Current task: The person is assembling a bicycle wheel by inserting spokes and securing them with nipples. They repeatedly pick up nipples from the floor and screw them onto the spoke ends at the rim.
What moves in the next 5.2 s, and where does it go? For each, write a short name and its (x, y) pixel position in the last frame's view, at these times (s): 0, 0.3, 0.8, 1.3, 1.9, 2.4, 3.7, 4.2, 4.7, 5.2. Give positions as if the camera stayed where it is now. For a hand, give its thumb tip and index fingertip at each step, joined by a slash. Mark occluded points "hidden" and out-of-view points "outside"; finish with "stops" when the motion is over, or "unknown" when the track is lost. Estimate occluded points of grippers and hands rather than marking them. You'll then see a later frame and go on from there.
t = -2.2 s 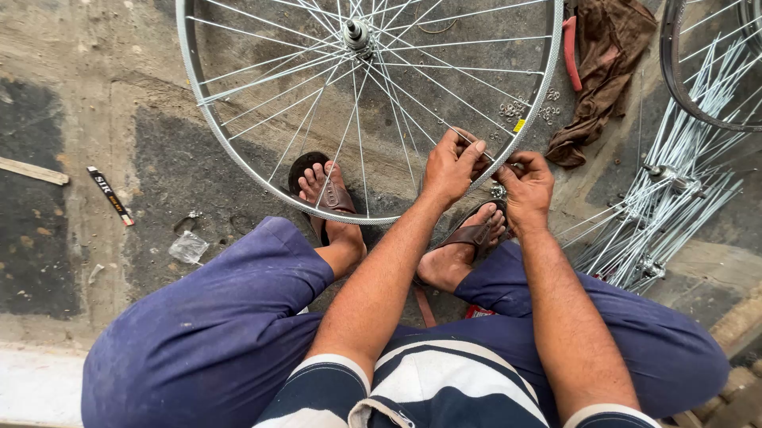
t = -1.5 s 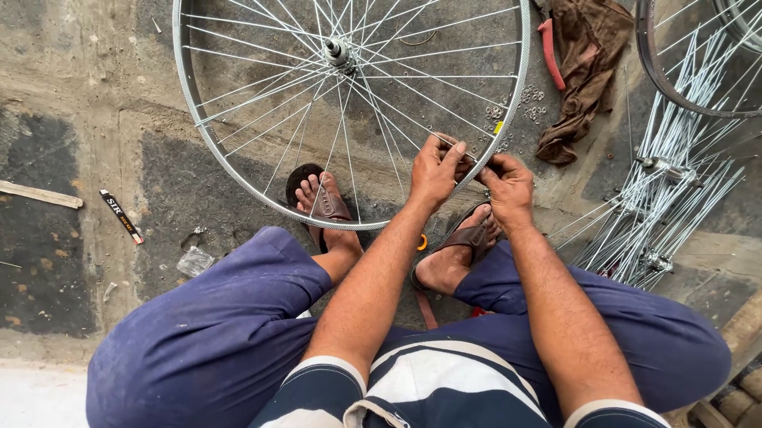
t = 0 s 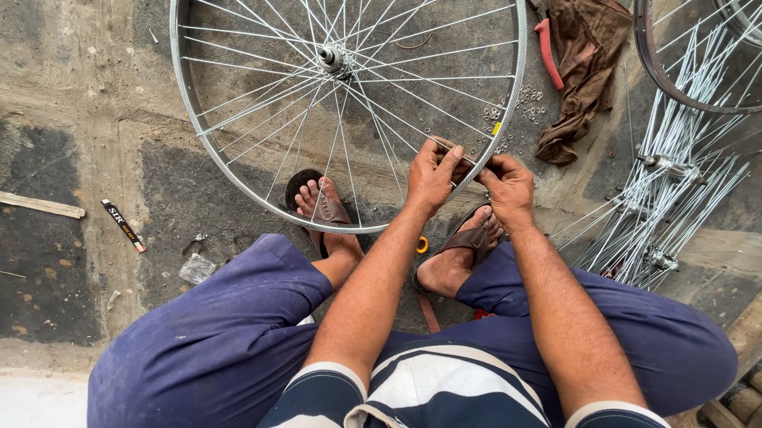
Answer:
silver spoked bicycle wheel: (338, 61) (328, 48) (336, 53) (338, 44) (340, 40) (334, 40) (342, 42) (339, 56) (351, 53) (346, 51)
left hand: (458, 147)/(457, 148) (459, 149)/(441, 151) (457, 160)/(464, 143) (476, 157)/(475, 148) (477, 154)/(472, 152) (483, 150)/(473, 153) (482, 142)/(487, 126) (464, 128)/(461, 112) (445, 160)/(436, 161) (461, 167)/(451, 171)
right hand: (477, 169)/(480, 161) (475, 165)/(476, 154) (477, 156)/(477, 144) (489, 153)/(491, 143) (492, 151)/(493, 139) (493, 152)/(492, 140) (482, 157)/(496, 135) (481, 158)/(495, 135) (489, 155)/(503, 131) (524, 141)/(533, 125)

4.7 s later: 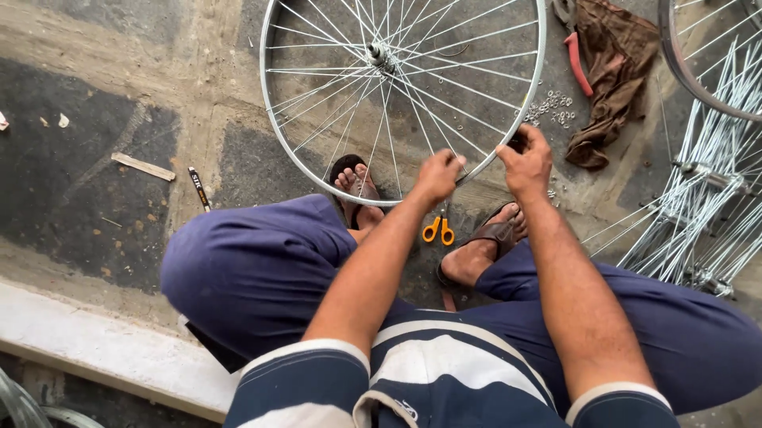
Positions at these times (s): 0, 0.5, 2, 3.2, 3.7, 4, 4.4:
small metal spoke nipple: hidden hidden hidden hidden (528, 145) (528, 138) (510, 159)
left hand: (462, 154)/(454, 158) (475, 158)/(468, 164) (481, 148)/(477, 144) (481, 147)/(477, 145) (483, 144)/(479, 142) (485, 142)/(481, 140) (486, 137)/(481, 132)
right hand: (500, 145)/(512, 126) (533, 137)/(541, 125) (539, 161)/(536, 156) (531, 157)/(525, 171) (535, 142)/(533, 143) (537, 134)/(533, 132) (519, 162)/(519, 154)

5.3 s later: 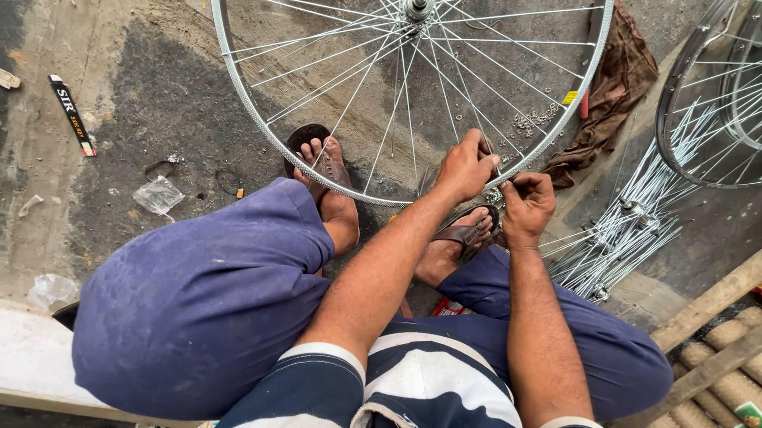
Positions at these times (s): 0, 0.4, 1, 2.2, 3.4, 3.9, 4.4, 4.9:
silver spoked bicycle wheel: (416, 14) (414, 9) (413, 3) (424, 2) (433, 16) (422, 30) (414, 24) (414, 24)
left hand: (495, 158)/(484, 152) (494, 164)/(485, 150) (494, 158)/(478, 135) (493, 166)/(494, 153) (509, 171)/(502, 162) (516, 171)/(507, 163) (516, 162)/(509, 155) (513, 166)/(512, 155)
right hand: (504, 180)/(518, 180) (502, 181)/(508, 173) (494, 172)/(499, 164) (497, 167)/(514, 150) (515, 170)/(522, 159) (524, 167)/(528, 157) (526, 165)/(528, 156) (526, 161)/(526, 151)

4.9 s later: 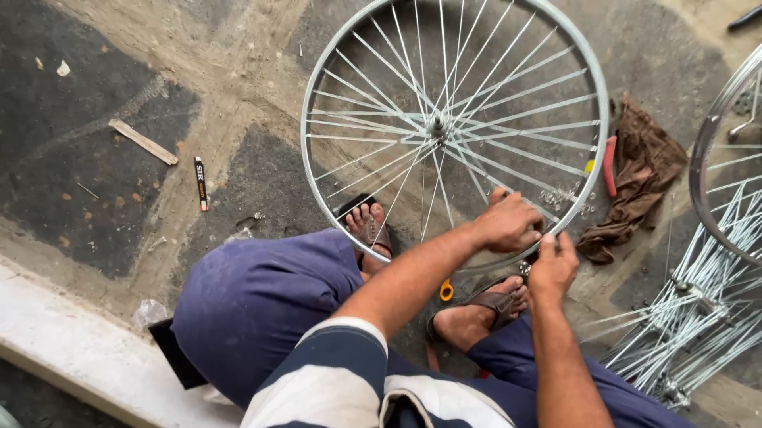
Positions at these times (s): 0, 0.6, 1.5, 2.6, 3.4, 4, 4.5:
silver spoked bicycle wheel: (442, 131) (449, 124) (449, 122) (455, 116) (456, 123) (454, 135) (455, 141)
left hand: (537, 236)/(536, 228) (542, 230)/(536, 229) (423, 160)/(423, 163) (403, 139)/(406, 115) (458, 202)/(452, 194) (451, 205)/(463, 207) (444, 215)/(453, 215)
right hand: (548, 231)/(549, 224) (552, 231)/(553, 223) (541, 223)/(549, 214) (534, 229)/(553, 221) (546, 229)/(589, 221) (457, 250)/(455, 248) (460, 245)/(454, 245)

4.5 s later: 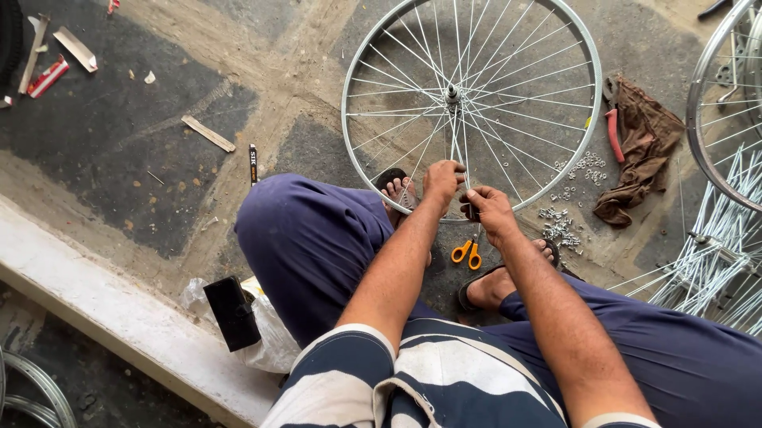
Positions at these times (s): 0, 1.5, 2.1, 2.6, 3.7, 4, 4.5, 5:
left hand: (455, 166)/(462, 168) (513, 187)/(507, 184) (519, 182)/(513, 180) (515, 181)/(510, 179) (517, 181)/(512, 178) (517, 181)/(512, 178) (519, 180)/(513, 178) (525, 183)/(520, 180)
right hand: (470, 191)/(465, 193) (577, 215)/(584, 211) (560, 206)/(564, 206) (563, 209)/(562, 204) (570, 217)/(562, 211) (546, 214)/(547, 217) (549, 198)/(545, 200) (593, 159)/(595, 149)

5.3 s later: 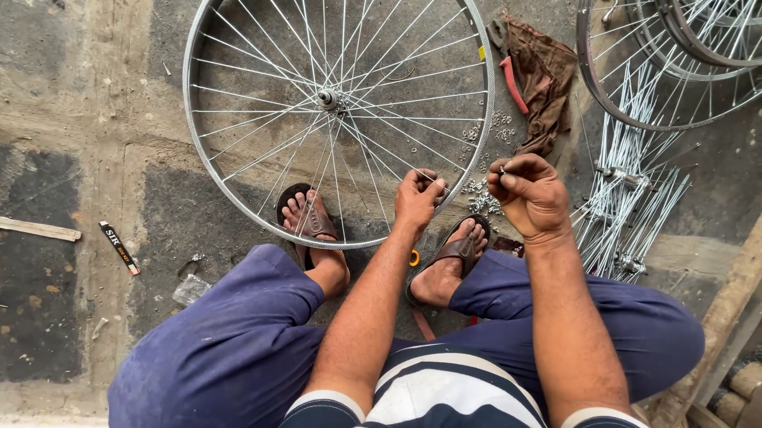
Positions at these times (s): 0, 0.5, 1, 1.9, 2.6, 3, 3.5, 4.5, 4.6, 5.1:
small metal spoke nipple: (501, 174) (476, 186) (455, 194) hidden hidden hidden hidden hidden hidden hidden
small metal spoke nipple: hidden hidden hidden hidden hidden hidden hidden (511, 162) (510, 166) (470, 183)
left hand: (442, 183)/(435, 176) (441, 177)/(434, 171) (441, 179)/(431, 173) (452, 187)/(432, 172) (457, 185)/(433, 167) (456, 187)/(429, 168) (460, 185)/(432, 162) (462, 181)/(432, 160) (464, 182)/(435, 157) (455, 174)/(422, 157)
right hand: (510, 178)/(513, 163) (486, 191)/(487, 179) (457, 194)/(469, 189) (461, 200)/(461, 191) (524, 150)/(528, 145) (516, 140)/(518, 137) (521, 168)/(520, 162) (522, 158)/(523, 154) (522, 162)/(521, 156) (474, 180)/(478, 173)

